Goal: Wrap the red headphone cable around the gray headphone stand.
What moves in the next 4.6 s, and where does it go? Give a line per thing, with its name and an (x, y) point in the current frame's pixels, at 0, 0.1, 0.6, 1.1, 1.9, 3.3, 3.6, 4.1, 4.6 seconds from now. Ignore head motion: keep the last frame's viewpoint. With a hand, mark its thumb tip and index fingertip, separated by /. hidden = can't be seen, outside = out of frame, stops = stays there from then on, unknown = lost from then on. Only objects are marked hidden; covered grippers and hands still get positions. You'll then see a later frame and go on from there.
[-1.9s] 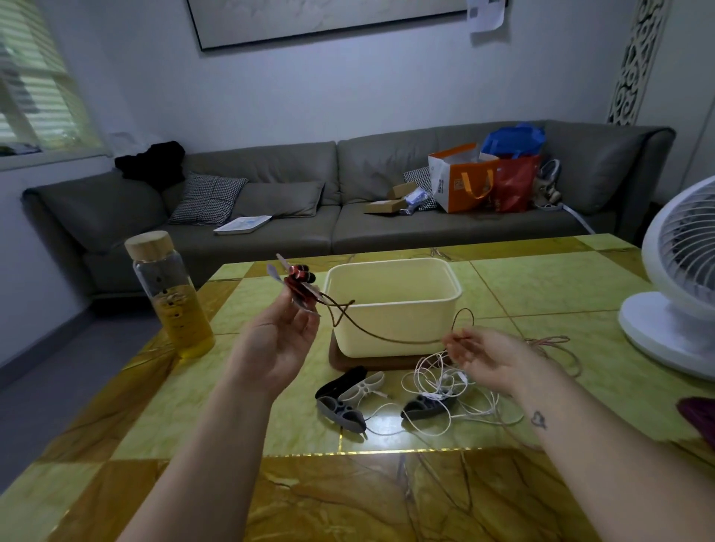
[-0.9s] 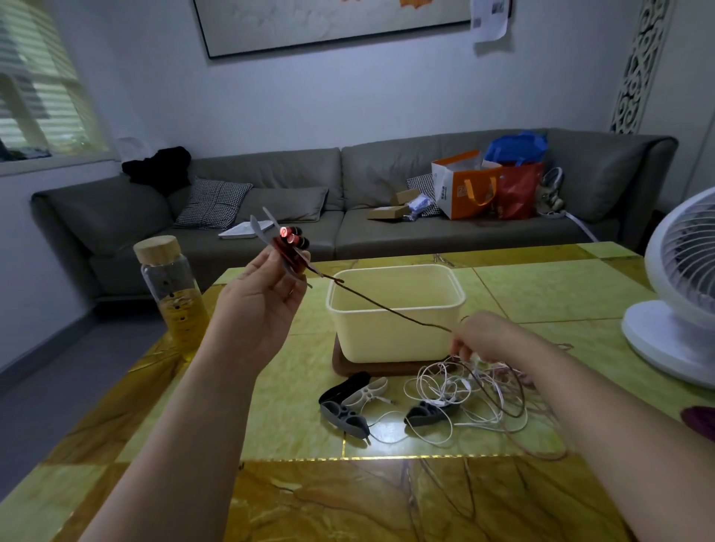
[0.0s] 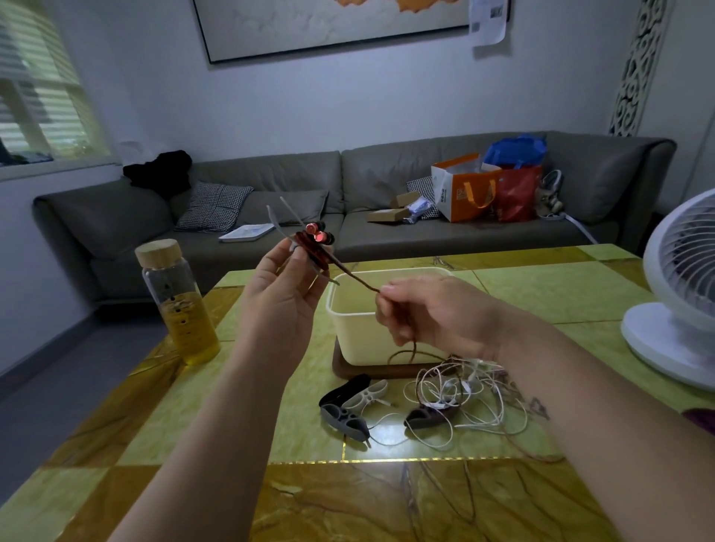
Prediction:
gray cable winder stand: (305, 240) (315, 239) (329, 255) (391, 313) (359, 302) (397, 312) (346, 277) (380, 316) (354, 282)
red earphones with cable: (315, 246) (325, 243) (338, 257) (394, 320) (360, 307) (402, 319) (354, 281) (385, 320) (360, 285)
left hand: (302, 249)/(304, 232) (312, 248)/(315, 228) (325, 259)/(325, 246) (381, 316)/(389, 302) (354, 308)/(356, 295) (391, 321)/(398, 304) (348, 286)/(354, 272) (366, 325)/(375, 306) (353, 294)/(361, 276)
right hand: (379, 292)/(385, 317) (382, 303)/(393, 327) (356, 285)/(350, 292) (379, 244)/(390, 256) (360, 304)/(362, 318) (391, 262)/(394, 286) (375, 301)/(367, 325) (382, 253)/(384, 272) (374, 298)/(373, 326)

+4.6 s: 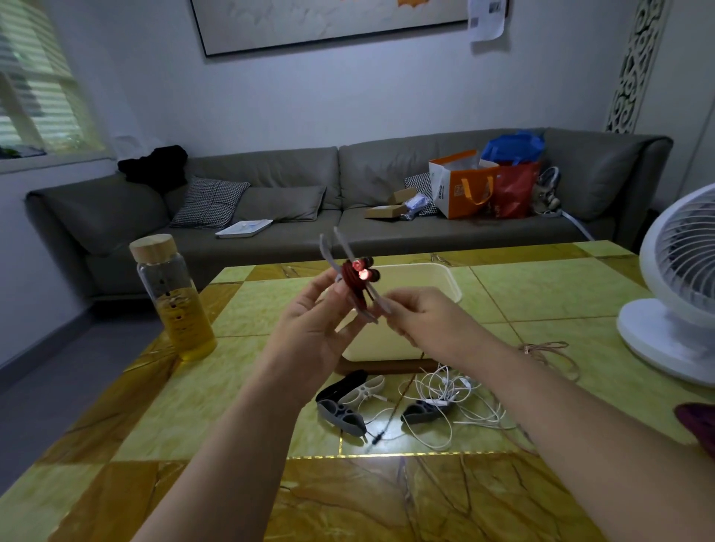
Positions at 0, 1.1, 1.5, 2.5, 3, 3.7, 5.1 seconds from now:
gray cable winder stand: (351, 276) (356, 279) (350, 300) (402, 325) (366, 329) (357, 326) (368, 325)
red earphones with cable: (356, 279) (361, 281) (356, 303) (402, 338) (362, 331) (354, 318) (356, 316)
left hand: (350, 289)/(358, 270) (355, 291)/(364, 273) (346, 305)/(346, 292) (391, 329)/(407, 320) (368, 298)/(353, 284) (361, 312)/(335, 267) (379, 320)/(380, 265)
right hand: (371, 293)/(370, 321) (376, 295)/(369, 320) (365, 303)/(361, 315) (394, 288)/(392, 300) (366, 301)/(371, 307) (367, 315)/(352, 311) (379, 321)/(383, 318)

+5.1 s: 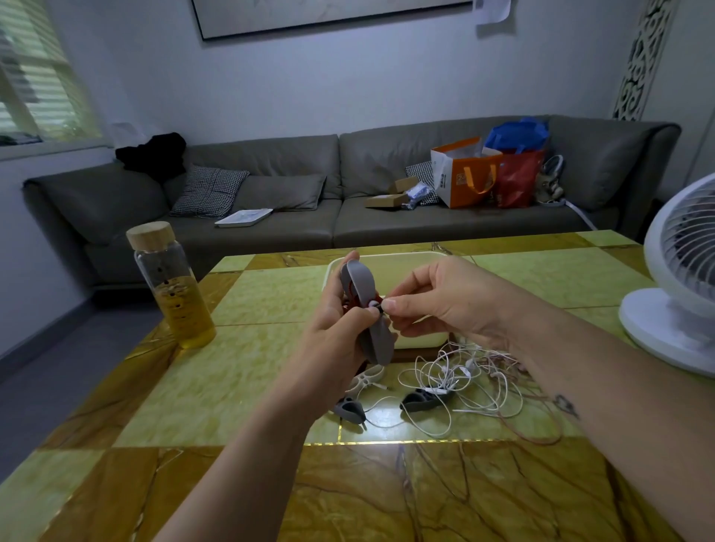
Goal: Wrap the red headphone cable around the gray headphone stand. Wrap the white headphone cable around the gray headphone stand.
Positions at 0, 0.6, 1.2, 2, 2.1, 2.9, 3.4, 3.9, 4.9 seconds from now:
gray cable winder stand: (368, 312) (373, 316) (386, 323) (392, 278) (406, 268) hidden hidden hidden hidden
red earphones with cable: (355, 303) (369, 307) (384, 312) (391, 277) (403, 265) hidden hidden hidden hidden
white earphones with cable: (454, 380) (454, 380) (454, 380) (454, 380) (454, 380) (443, 384) (453, 363) (477, 280) (412, 356)
left hand: (378, 308)/(380, 251) (373, 316)/(390, 256) (383, 321)/(397, 264) (371, 297)/(361, 278) (372, 307)/(364, 283) (440, 387)/(427, 377) (419, 344)/(427, 339) (414, 283)/(429, 280) (400, 290)/(408, 279)
right hand: (379, 308)/(383, 305) (380, 312)/(384, 308) (390, 322)/(395, 315) (407, 275)/(409, 275) (418, 263)/(420, 265) (456, 383)/(442, 383) (458, 352)/(455, 347) (504, 213)/(497, 223) (447, 366)/(447, 348)

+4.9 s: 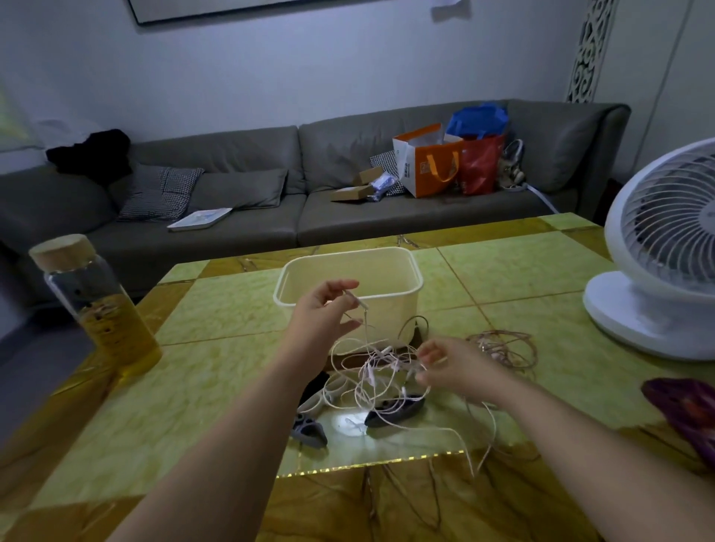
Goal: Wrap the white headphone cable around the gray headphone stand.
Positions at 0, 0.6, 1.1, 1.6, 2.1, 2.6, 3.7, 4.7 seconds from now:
white earphones with cable: (374, 369) (388, 347) (416, 316) (396, 299) (363, 298) (347, 313) (346, 314) (296, 315)
tangled pink earphones: (497, 353) (497, 353) (455, 368) (428, 365) (409, 363) (393, 363) (405, 376) (377, 397)
left hand: (354, 299)/(361, 286) (328, 287)/(333, 284) (366, 291)/(367, 274) (363, 236)/(370, 237) (280, 244)/(306, 251) (240, 231)/(267, 250) (305, 222)/(324, 243) (266, 248)/(261, 264)
right hand: (411, 377)/(411, 356) (419, 300)/(420, 313) (404, 225)/(407, 230) (447, 252)/(444, 253) (498, 210)/(474, 244) (449, 308)/(485, 322) (422, 151)/(409, 199) (309, 344)/(334, 361)

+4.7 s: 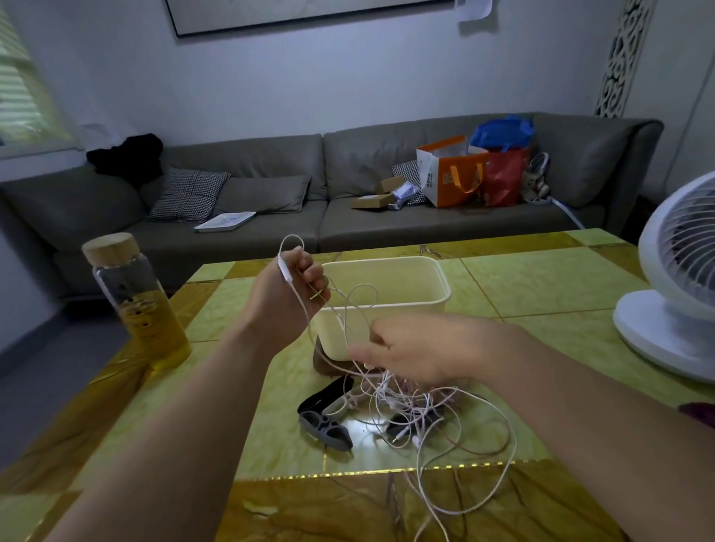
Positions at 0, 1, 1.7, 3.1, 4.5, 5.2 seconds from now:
white earphones with cable: (330, 318) (303, 284) (297, 314) (338, 297) (354, 317) (379, 335)
tangled pink earphones: (411, 402) (392, 354) (391, 393) (485, 383) (497, 398) (513, 379)
left hand: (305, 253)/(301, 268) (241, 194)/(252, 202) (251, 230)/(267, 237) (306, 250)/(321, 263) (302, 250)/(315, 262) (331, 283)/(347, 288)
right hand: (348, 347)/(368, 365) (496, 259)/(487, 251) (513, 319)/(517, 316) (474, 326)/(461, 339) (457, 353)/(463, 365) (423, 381)/(421, 374)

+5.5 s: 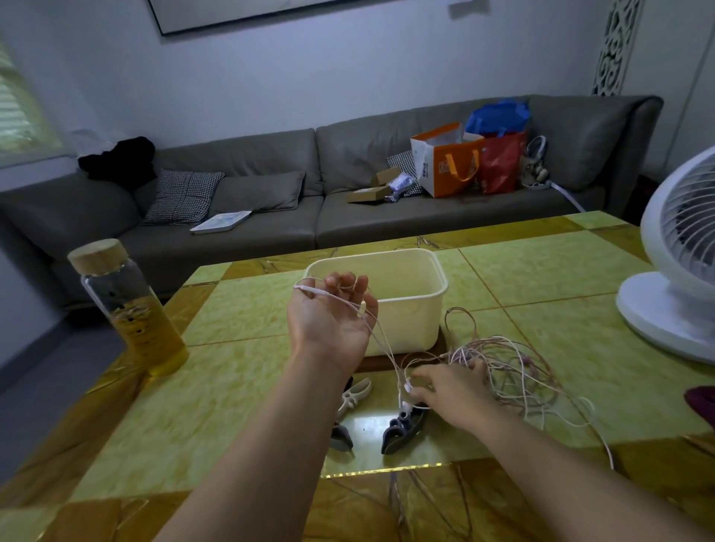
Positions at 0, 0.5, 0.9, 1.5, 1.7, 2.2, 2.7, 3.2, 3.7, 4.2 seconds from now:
white earphones with cable: (374, 330) (360, 324) (338, 307) (276, 288) (274, 294) (340, 270) (374, 287) (355, 295) (270, 301) (278, 305)
tangled pink earphones: (505, 374) (505, 374) (505, 374) (479, 396) (485, 386) (490, 385) (490, 385) (490, 385) (470, 388) (486, 381)
left hand: (319, 279)/(335, 283) (305, 275)/(322, 280) (277, 244)/(292, 247) (188, 239)/(191, 234) (193, 253)/(196, 245) (233, 257)/(238, 255) (374, 262)/(364, 237) (363, 249)/(381, 264) (249, 218)/(265, 225) (295, 249)/(312, 262)
right hand: (407, 375)/(406, 363) (427, 355)/(431, 360) (443, 324)/(448, 310) (456, 351)/(464, 370) (487, 331)/(484, 336) (427, 136)/(408, 194) (371, 213)/(351, 204) (384, 299)/(398, 245) (459, 331)/(471, 348) (545, 260)/(533, 272)

